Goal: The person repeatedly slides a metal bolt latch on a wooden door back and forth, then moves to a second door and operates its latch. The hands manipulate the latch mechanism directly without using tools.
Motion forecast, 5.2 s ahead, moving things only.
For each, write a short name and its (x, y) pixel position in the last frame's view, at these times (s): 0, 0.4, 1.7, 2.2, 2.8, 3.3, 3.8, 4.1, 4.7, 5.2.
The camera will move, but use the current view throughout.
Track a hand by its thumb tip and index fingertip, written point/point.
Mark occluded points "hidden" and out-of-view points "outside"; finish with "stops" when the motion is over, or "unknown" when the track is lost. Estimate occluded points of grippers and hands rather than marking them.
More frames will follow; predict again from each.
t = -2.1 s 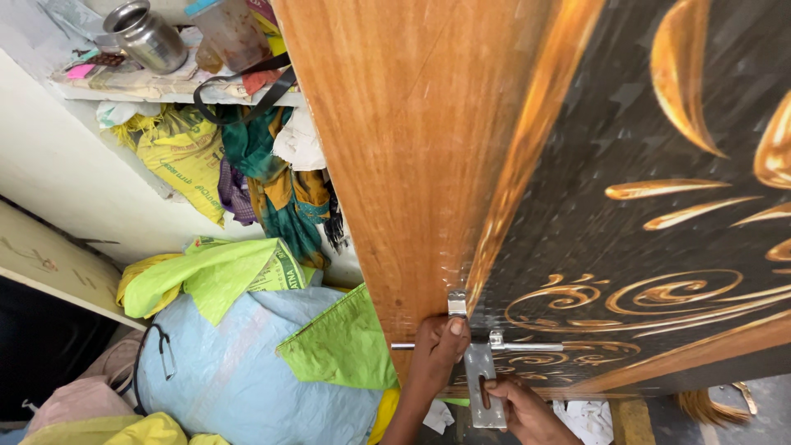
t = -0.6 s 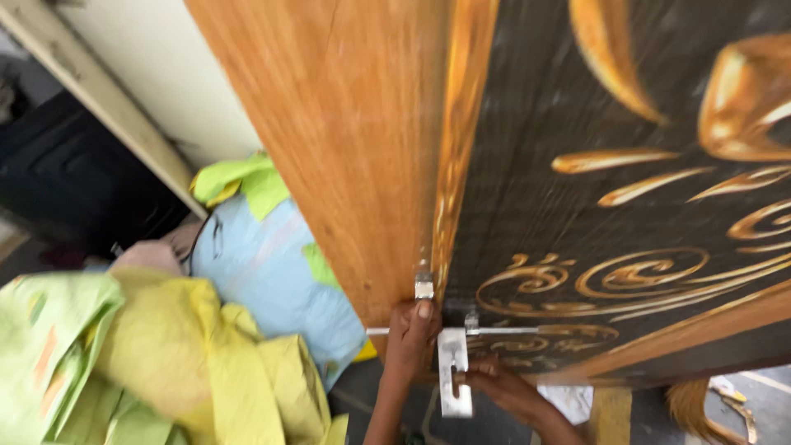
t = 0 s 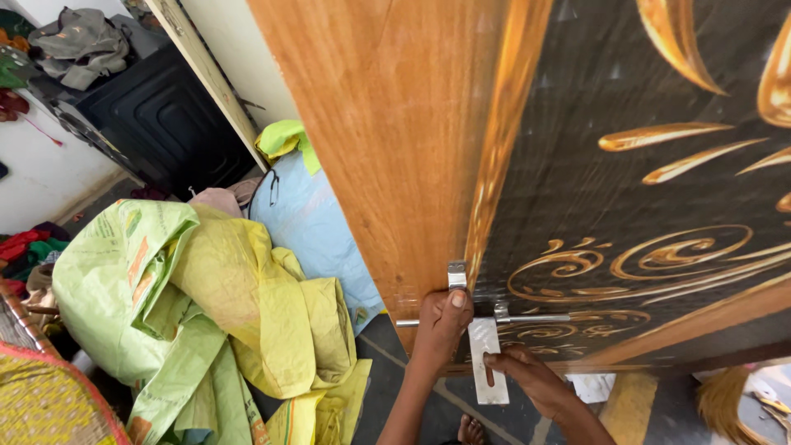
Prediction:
wooden door with black and gold panel: (538, 173) (534, 204) (479, 288) (502, 378) (512, 422) (509, 431) (557, 426) outside outside outside
steel sliding bolt with slotted hasp: (486, 345) (494, 383) outside outside outside outside outside outside outside outside
left hand: (459, 291)/(455, 324) (468, 344)/(462, 377) outside outside outside outside outside outside outside outside
right hand: (487, 356)/(498, 382) (490, 390)/(509, 420) outside outside outside outside outside outside outside outside

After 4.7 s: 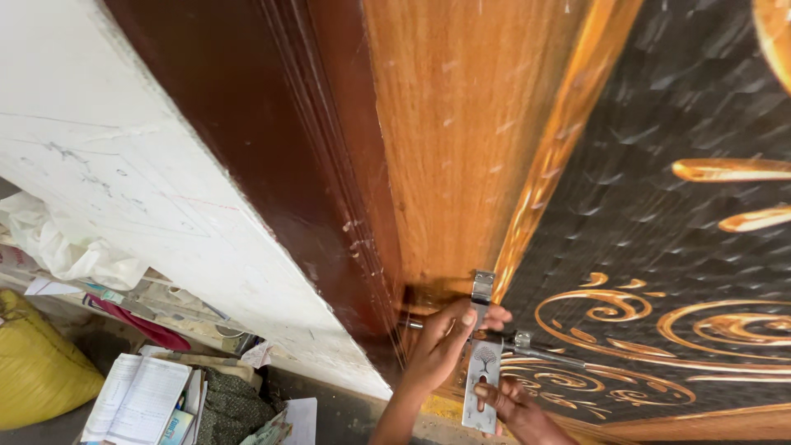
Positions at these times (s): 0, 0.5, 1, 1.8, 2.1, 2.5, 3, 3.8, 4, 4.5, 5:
wooden door with black and gold panel: (587, 210) (590, 206) (587, 205) (582, 200) (585, 202) (578, 204) (560, 196) (557, 192) (578, 178) (639, 141) (668, 99)
steel sliding bolt with slotted hasp: (484, 368) (475, 363) (469, 364) (499, 364) (498, 368) (496, 370) (497, 370) (492, 359) (496, 333) (524, 272) (545, 225)
left hand: (469, 312)/(493, 318) (477, 318)/(482, 317) (478, 320)/(487, 320) (479, 318)/(490, 318) (480, 318)/(483, 322) (473, 318)/(483, 323) (475, 316)/(484, 326) (472, 299)/(481, 304) (483, 274)/(490, 282) (492, 200)/(529, 220) (494, 120)/(572, 155)
right hand: (482, 392)/(484, 410) (468, 383)/(482, 403) (453, 376)/(456, 386) (494, 358)/(490, 372) (497, 358)/(485, 373) (519, 362)/(472, 361) (516, 345)/(473, 366) (509, 329)/(476, 344) (516, 311)/(482, 323) (548, 258)/(512, 258) (567, 213)/(536, 211)

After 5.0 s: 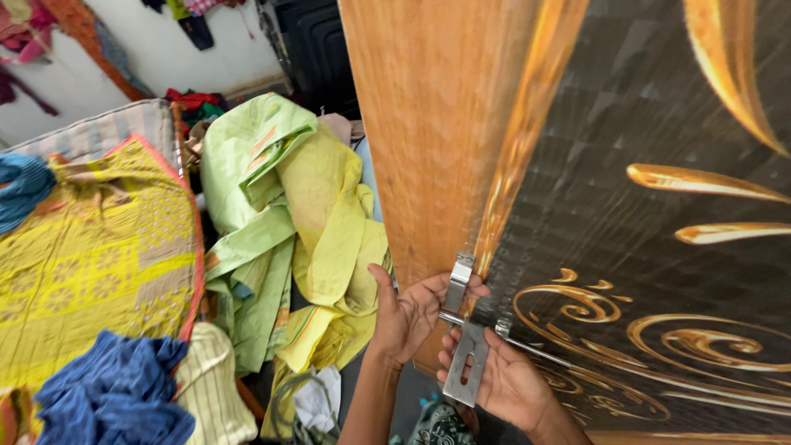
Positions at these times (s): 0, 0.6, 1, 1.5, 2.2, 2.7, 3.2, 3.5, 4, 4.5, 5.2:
wooden door with black and gold panel: (562, 204) (626, 156) (651, 172) (693, 169) (684, 176) (688, 174) (691, 156) (689, 158) (673, 167) (610, 156) (577, 180)
steel sliding bolt with slotted hasp: (470, 351) (501, 291) (511, 283) (523, 261) (523, 257) (524, 255) (530, 246) (523, 247) (515, 262) (485, 272) (471, 296)
left hand: (366, 264)/(474, 280) (430, 180)/(505, 223) (453, 171)/(509, 221) (478, 156)/(531, 188) (496, 154)/(535, 198) (496, 158)/(534, 203) (498, 146)/(543, 188) (492, 148)/(540, 194) (476, 160)/(532, 206) (423, 175)/(482, 208) (459, 240)/(468, 245)
right hand: (489, 329)/(454, 333) (522, 279)/(489, 278) (532, 275)/(502, 268) (548, 265)/(517, 245) (553, 258)/(517, 240) (554, 252)/(520, 239) (563, 248)/(523, 231) (560, 248)/(519, 229) (549, 265)/(511, 244) (508, 268)/(475, 257) (494, 289)/(463, 281)

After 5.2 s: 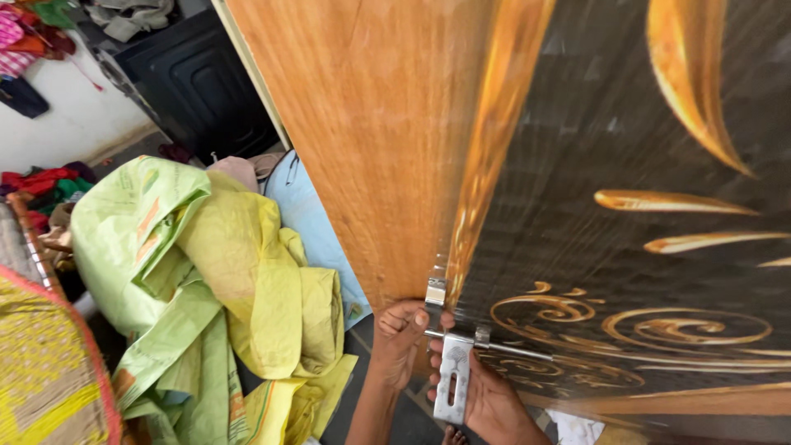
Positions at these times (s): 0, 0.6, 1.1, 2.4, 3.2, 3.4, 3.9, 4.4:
wooden door with black and gold panel: (531, 210) (517, 259) (471, 262) outside outside outside outside outside
steel sliding bolt with slotted hasp: (455, 363) outside outside outside outside outside outside outside
left hand: (425, 312)/(436, 312) (417, 405)/(424, 404) (405, 435)/(417, 426) outside outside outside outside outside
right hand: (477, 349)/(439, 345) (479, 435)/(440, 420) outside outside outside outside outside outside

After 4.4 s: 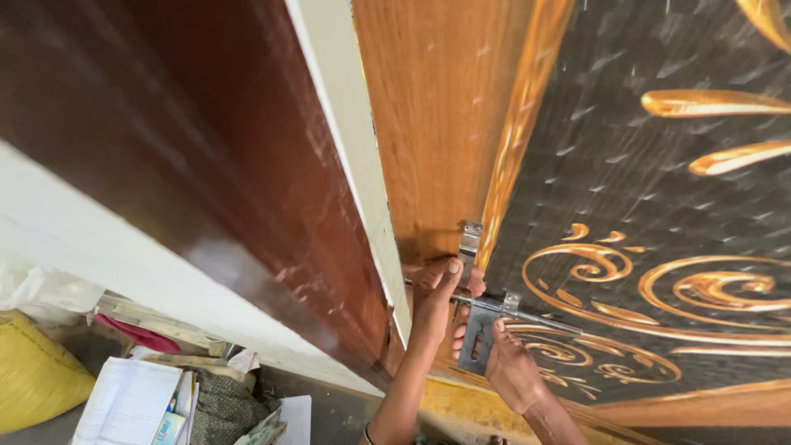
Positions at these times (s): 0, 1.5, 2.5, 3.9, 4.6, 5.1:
wooden door with black and gold panel: (569, 167) (587, 171) (582, 160) (577, 163) (542, 155) (539, 156)
steel sliding bolt with slotted hasp: (481, 325) (469, 335) (460, 321) (483, 322) stops
right hand: (499, 319)/(465, 319) (470, 350)/(462, 356) (469, 310)/(443, 322) (514, 312)/(462, 312) (497, 310)/(458, 316) (497, 303)/(462, 314)

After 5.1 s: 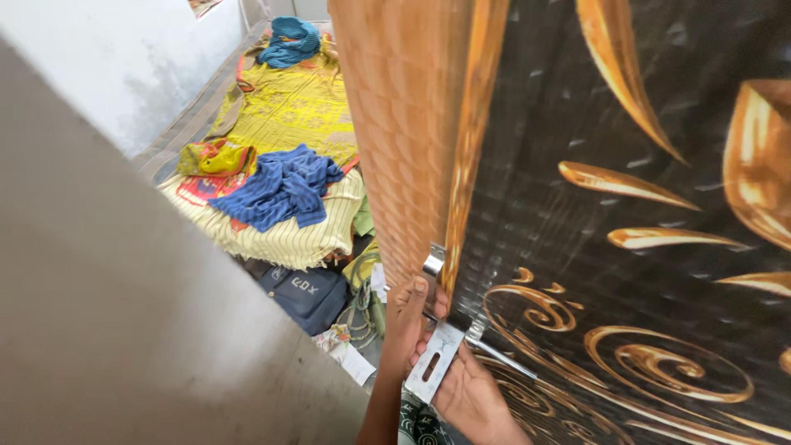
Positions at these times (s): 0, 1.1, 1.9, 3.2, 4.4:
wooden door with black and gold panel: (525, 204) (685, 174) (770, 177) outside outside
steel sliding bolt with slotted hasp: (439, 350) (529, 267) (578, 252) (619, 244) (627, 240)
left hand: (420, 280)/(440, 300) (542, 202)/(549, 228) (606, 187)/(607, 213) (665, 192)/(660, 210) (672, 188)/(663, 205)
right hand: (462, 337)/(426, 339) (550, 266)/(521, 256) (601, 257)/(571, 239) (626, 254)/(617, 238) (635, 247)/(625, 232)

